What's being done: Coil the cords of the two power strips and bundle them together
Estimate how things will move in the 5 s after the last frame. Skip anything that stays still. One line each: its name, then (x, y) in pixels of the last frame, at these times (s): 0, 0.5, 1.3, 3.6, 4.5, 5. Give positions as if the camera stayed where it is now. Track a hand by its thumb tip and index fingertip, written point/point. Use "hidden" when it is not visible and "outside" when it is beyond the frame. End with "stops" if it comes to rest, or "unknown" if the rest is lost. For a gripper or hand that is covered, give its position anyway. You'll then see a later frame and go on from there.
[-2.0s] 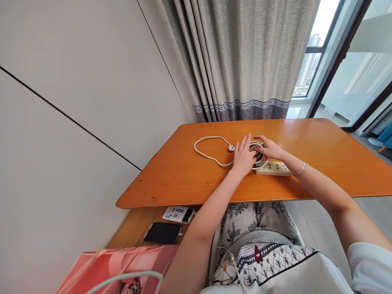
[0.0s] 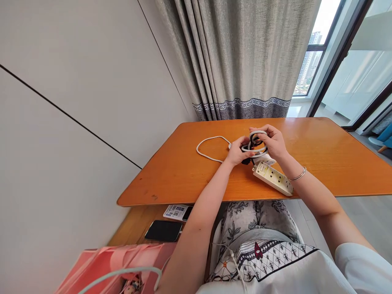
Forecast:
two power strips with bundled cords: (260, 159) (259, 157) (259, 157) (254, 140) (213, 151) (197, 152)
left hand: (253, 155)/(253, 142) (250, 140)/(253, 135) (244, 132)/(256, 136) (245, 154)/(252, 135) (216, 143)/(214, 148) unknown
right hand: (256, 134)/(257, 134) (256, 123)/(255, 124) (265, 109)/(261, 112) (280, 83)/(273, 89) (238, 136)/(239, 136) (241, 146)/(244, 145)

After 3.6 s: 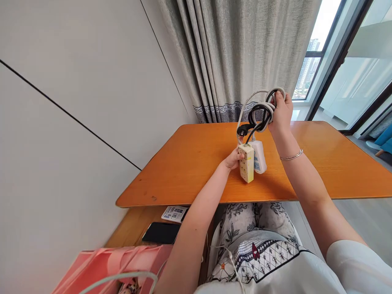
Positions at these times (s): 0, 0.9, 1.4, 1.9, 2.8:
two power strips with bundled cords: (254, 142) (213, 153) (197, 153) (183, 153) (182, 153)
left hand: (245, 155)/(252, 137) (216, 145)/(214, 150) unknown
right hand: (279, 88)/(273, 93) (238, 138)/(239, 138) (241, 148)/(244, 147) (241, 150)/(243, 149) (246, 149)/(246, 147)

